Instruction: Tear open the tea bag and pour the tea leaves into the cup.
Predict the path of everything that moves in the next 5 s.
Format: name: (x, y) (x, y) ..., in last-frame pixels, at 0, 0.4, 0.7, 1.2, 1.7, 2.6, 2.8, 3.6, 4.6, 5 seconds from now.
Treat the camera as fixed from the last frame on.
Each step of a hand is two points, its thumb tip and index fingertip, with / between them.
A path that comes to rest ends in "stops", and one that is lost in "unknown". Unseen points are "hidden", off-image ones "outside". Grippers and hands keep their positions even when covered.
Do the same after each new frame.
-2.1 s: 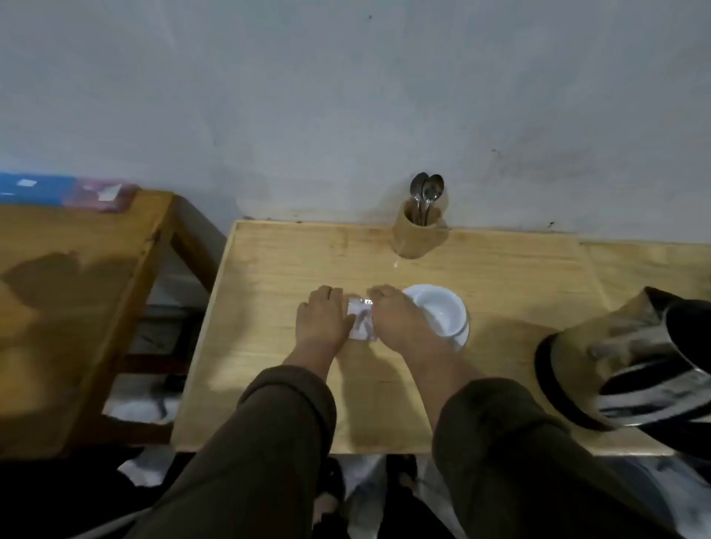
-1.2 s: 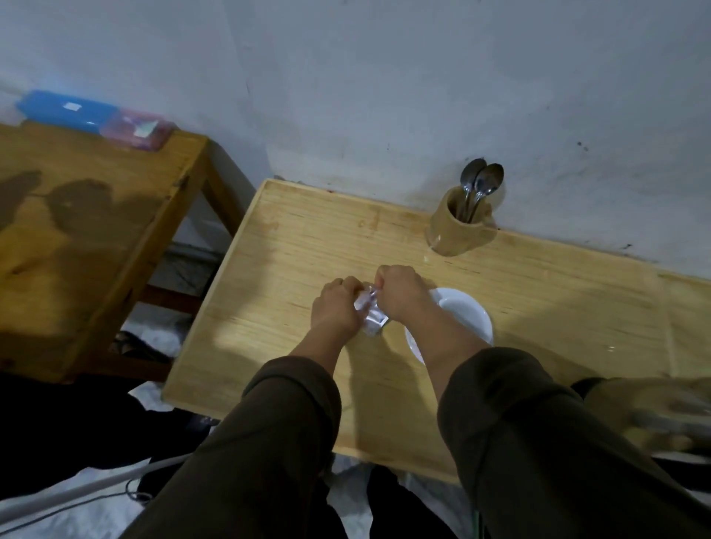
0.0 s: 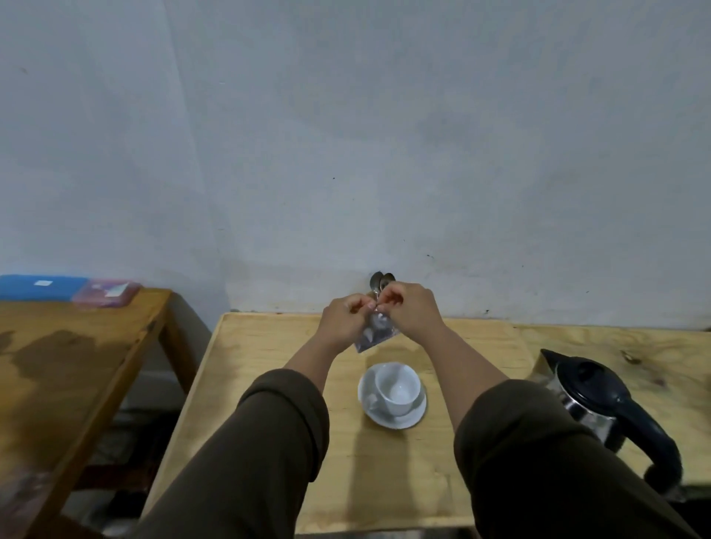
small silver foil tea sachet: (375, 329) (395, 343) (395, 353) (386, 378) (393, 388) (396, 370) (395, 368) (399, 369) (356, 368) (329, 395)
left hand: (370, 304)/(376, 311) (393, 323)/(401, 328) (388, 328)/(402, 337) (377, 354)/(383, 357) (381, 366)/(375, 370) (380, 339)/(371, 369) (380, 342)/(367, 370) (390, 345)/(387, 372) (345, 377)/(341, 370) (316, 402)/(317, 395)
right hand: (382, 309)/(379, 306) (403, 319)/(397, 319) (416, 342)/(409, 341) (424, 381)/(423, 383) (408, 400)/(405, 389) (410, 367)/(419, 376) (409, 368)/(413, 375) (415, 374)/(418, 373) (368, 374)/(365, 371) (347, 394)/(341, 393)

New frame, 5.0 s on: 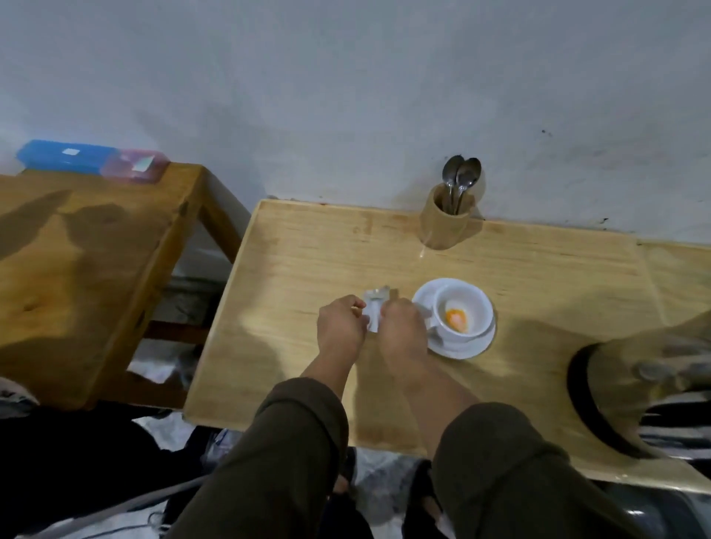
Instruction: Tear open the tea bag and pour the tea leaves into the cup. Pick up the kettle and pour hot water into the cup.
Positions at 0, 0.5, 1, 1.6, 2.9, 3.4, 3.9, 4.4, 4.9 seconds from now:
steel electric kettle with black handle: (658, 395) (658, 395) (658, 395) (658, 395) (656, 343) (595, 347) (583, 369) (581, 373) (589, 377)
left hand: (360, 316)/(362, 306) (368, 313)/(369, 305) (367, 325)/(362, 307) (499, 445)/(478, 422) (458, 381)/(437, 382) (427, 320)/(418, 324) (428, 314)/(414, 323) (430, 313)/(410, 318) (429, 314)/(410, 318)
right hand: (398, 313)/(390, 309) (386, 311)/(388, 313) (416, 312)/(412, 302) outside outside outside (710, 383)/(701, 366) (687, 363)/(675, 340) (689, 361)/(679, 334)

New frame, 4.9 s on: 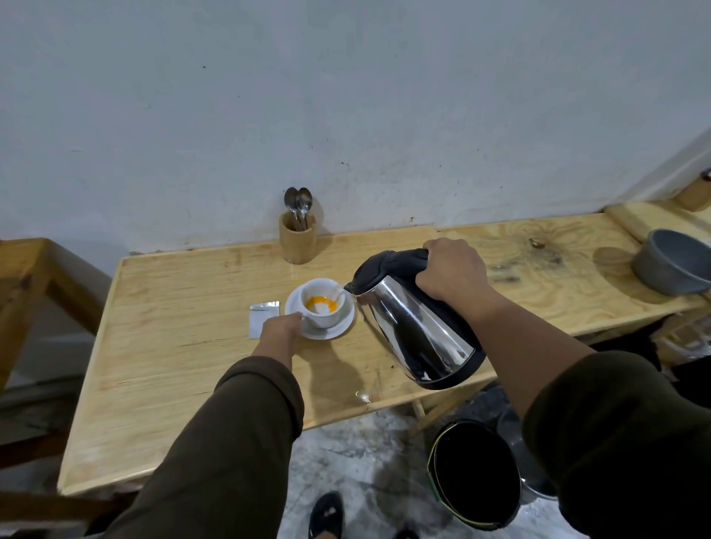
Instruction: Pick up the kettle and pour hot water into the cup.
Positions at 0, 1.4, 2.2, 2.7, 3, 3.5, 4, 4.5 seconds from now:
steel electric kettle with black handle: (418, 317) (420, 314) (421, 311) (464, 291) (492, 294) (483, 293) (481, 298) (462, 314)
left hand: (303, 311)/(292, 323) (304, 311)/(293, 324) (302, 309)/(292, 326) (347, 353)/(346, 351) (386, 371)/(364, 363) (389, 377)/(362, 355) (391, 379)/(363, 354) (383, 376)/(365, 364)
right hand: (430, 269)/(426, 258) (431, 264)/(425, 253) (445, 268)/(440, 261) (518, 291)/(516, 281) (546, 304)/(543, 293) (539, 304)/(537, 290) (535, 314)/(534, 302) (526, 312)/(538, 299)

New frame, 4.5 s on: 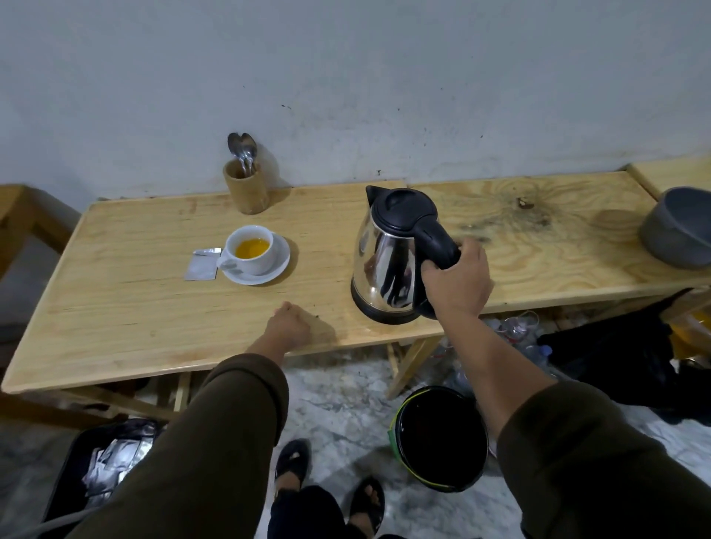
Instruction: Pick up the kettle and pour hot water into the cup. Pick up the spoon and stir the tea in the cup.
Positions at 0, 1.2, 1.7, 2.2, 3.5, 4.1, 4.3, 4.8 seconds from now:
metal spoon: (249, 156) (249, 156) (249, 156) (246, 151) (238, 226) (252, 230) stops
left hand: (301, 324)/(292, 313) (231, 251)/(230, 263) (233, 255)/(224, 262) (229, 262)/(223, 263) (226, 253)/(223, 266) stops
right hand: (430, 262)/(447, 249) (245, 158)/(252, 164) (244, 157)/(256, 157) (244, 156)/(252, 160) (235, 227)/(230, 223) (254, 222)/(252, 225) (250, 225)/(249, 229) (246, 218)/(248, 226)

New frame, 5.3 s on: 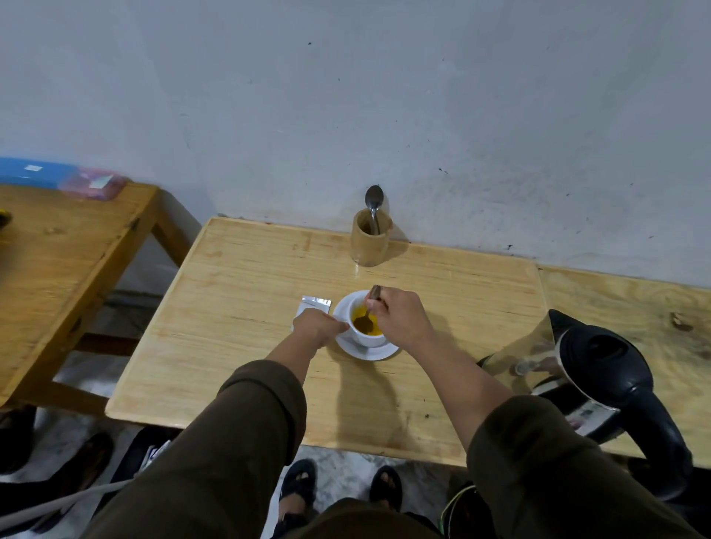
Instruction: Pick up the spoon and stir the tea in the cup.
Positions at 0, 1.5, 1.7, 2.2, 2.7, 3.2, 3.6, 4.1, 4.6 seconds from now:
metal spoon: (370, 308) (382, 306) (378, 304) (379, 300) (383, 306) (372, 313) (385, 334) (401, 370) (430, 358)
left hand: (348, 324)/(332, 326) (348, 322)/(332, 328) (347, 322)/(333, 328) (347, 321)/(332, 328) (347, 322)/(331, 327) (346, 321)/(331, 328) (347, 324)/(332, 334) (347, 326)/(339, 334) (352, 346)/(329, 333)
right hand: (373, 298)/(373, 306) (386, 293)/(383, 298) (383, 294)/(376, 296) (386, 289)/(380, 292) (387, 294)/(386, 303) (371, 311)/(371, 316) (393, 339)/(385, 339) (401, 392)/(408, 385) (428, 374)/(428, 374)

